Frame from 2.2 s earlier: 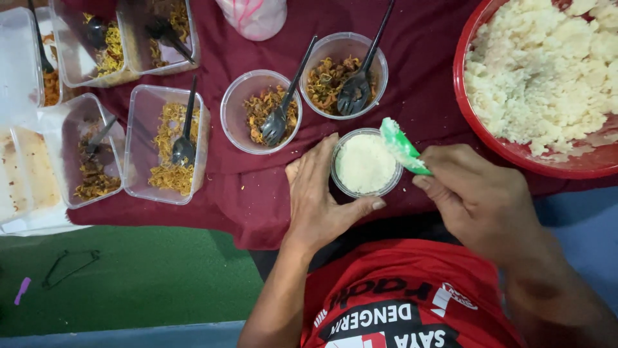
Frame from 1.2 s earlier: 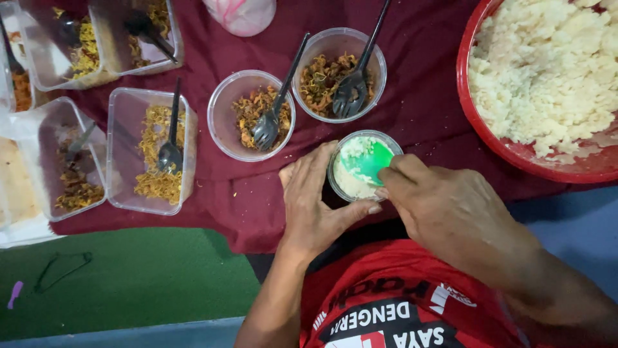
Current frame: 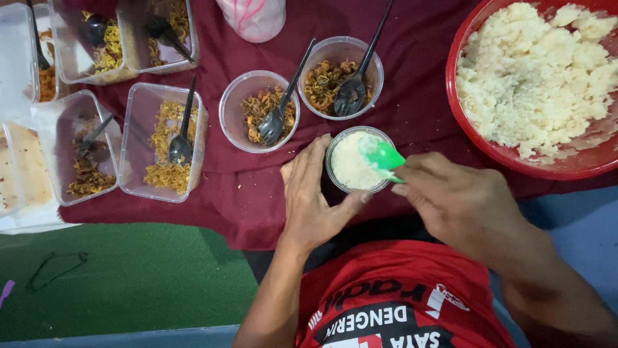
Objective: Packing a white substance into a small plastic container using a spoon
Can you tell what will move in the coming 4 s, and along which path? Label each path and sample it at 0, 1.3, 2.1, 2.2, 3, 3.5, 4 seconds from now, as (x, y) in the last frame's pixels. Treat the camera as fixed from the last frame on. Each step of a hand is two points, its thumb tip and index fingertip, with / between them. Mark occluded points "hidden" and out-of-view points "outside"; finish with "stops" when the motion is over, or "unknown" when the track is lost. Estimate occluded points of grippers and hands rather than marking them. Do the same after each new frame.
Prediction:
green plastic spoon: (384, 158) (364, 153) (368, 157) (369, 158) (389, 149) (387, 158) (368, 162)
left hand: (368, 194)/(326, 140) (371, 199)/(335, 141) (376, 209)/(331, 139) (376, 210)/(336, 141) (375, 204)/(329, 136) (376, 209)/(329, 136) (376, 200)/(331, 140)
right hand: (396, 190)/(393, 173) (392, 180)/(375, 170) (383, 184)/(380, 172) (383, 184)/(379, 170) (399, 177)/(395, 163) (399, 185)/(390, 172) (381, 197)/(377, 180)

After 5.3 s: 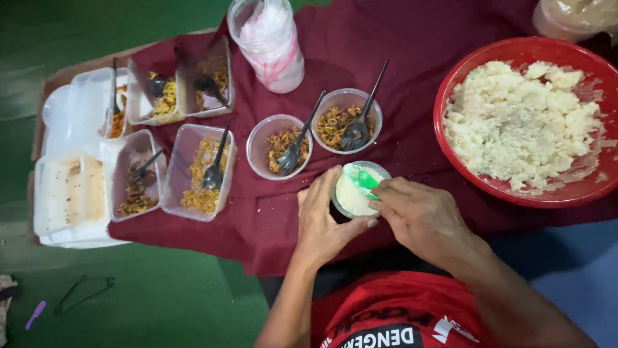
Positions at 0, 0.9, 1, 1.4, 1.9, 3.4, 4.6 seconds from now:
green plastic spoon: (364, 181) (372, 196) (380, 188) (367, 182) (362, 181) (363, 177) (362, 190)
left hand: (377, 223)/(340, 170) (362, 222)/(335, 168) (368, 224)/(334, 166) (376, 224)/(339, 168) stops
right hand: (375, 199)/(375, 207) (385, 211)/(379, 216) (389, 205)/(385, 205) (381, 204)/(376, 199) (388, 201)/(384, 203) (381, 203)/(371, 198) (373, 209)/(380, 219)

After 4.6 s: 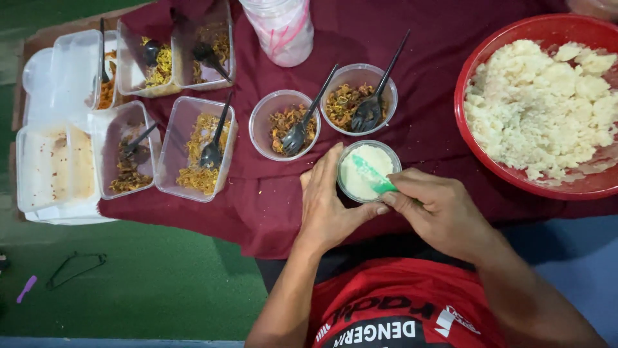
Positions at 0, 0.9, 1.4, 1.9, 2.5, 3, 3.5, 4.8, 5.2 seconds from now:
green plastic spoon: (374, 175) (372, 163) (371, 160) (370, 180) (372, 170) (367, 166) (366, 165) (360, 163) (365, 159)
small round plastic cup of white filling: (369, 171) (369, 171) (368, 170) (366, 176) (366, 176) (363, 173) (364, 175) (354, 171) (354, 171)
right hand: (385, 195)/(392, 206) (386, 193)/(387, 191) (392, 185)/(381, 176) (384, 197)/(376, 203) (385, 199)/(381, 185) (387, 197)/(387, 193) (383, 187)/(377, 179) (376, 191)/(371, 180) (383, 184)/(380, 171)

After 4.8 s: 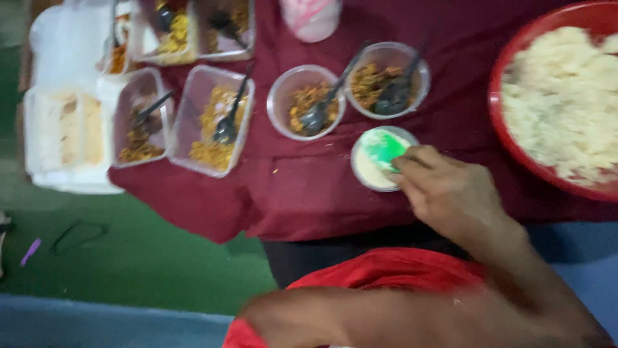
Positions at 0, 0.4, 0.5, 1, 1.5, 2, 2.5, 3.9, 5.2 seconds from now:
green plastic spoon: (386, 149) (392, 144) (395, 139) (390, 150) (395, 144) (401, 148) (389, 145) (400, 141) (418, 143)
small round plastic cup of white filling: (384, 159) (384, 159) (384, 159) (384, 159) (385, 150) (387, 154) (390, 150) (399, 150) (388, 155)
right hand: (400, 178)/(397, 167) (409, 171)/(406, 158) (405, 170)/(405, 157) (405, 170)/(405, 171) (406, 168)/(405, 162) (410, 174)/(409, 166) (402, 174)/(403, 170) (413, 171)/(413, 164) (424, 168)/(426, 160)

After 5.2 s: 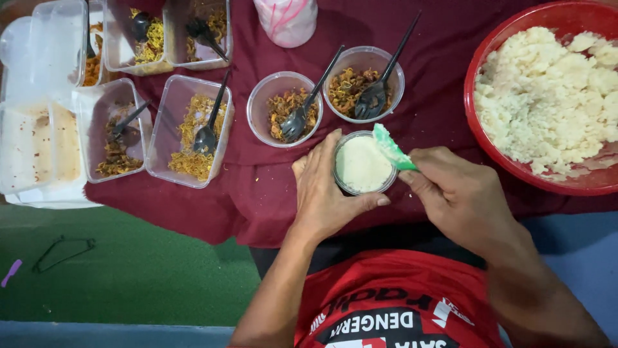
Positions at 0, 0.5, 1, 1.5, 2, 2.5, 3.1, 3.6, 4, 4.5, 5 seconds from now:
green plastic spoon: (394, 150) (368, 155) (366, 152) (376, 155) (388, 148) (373, 147) (371, 153) (375, 152) (368, 151) (369, 151) (394, 148)
left hand: (386, 202)/(340, 133) (383, 197)/(344, 138) (383, 199)/(345, 139) (380, 195)/(339, 133) (382, 191)/(340, 132) (378, 184)/(346, 135) (382, 195)/(341, 132) stops
right hand: (401, 175)/(403, 167) (383, 186)/(385, 180) (390, 176)/(382, 170) (389, 177)/(386, 171) (396, 173)/(397, 167) (387, 175)/(389, 171) (385, 171)/(381, 174) (390, 178)/(385, 164) (383, 181)/(385, 179) (384, 174)/(381, 167) (403, 176)/(404, 168)

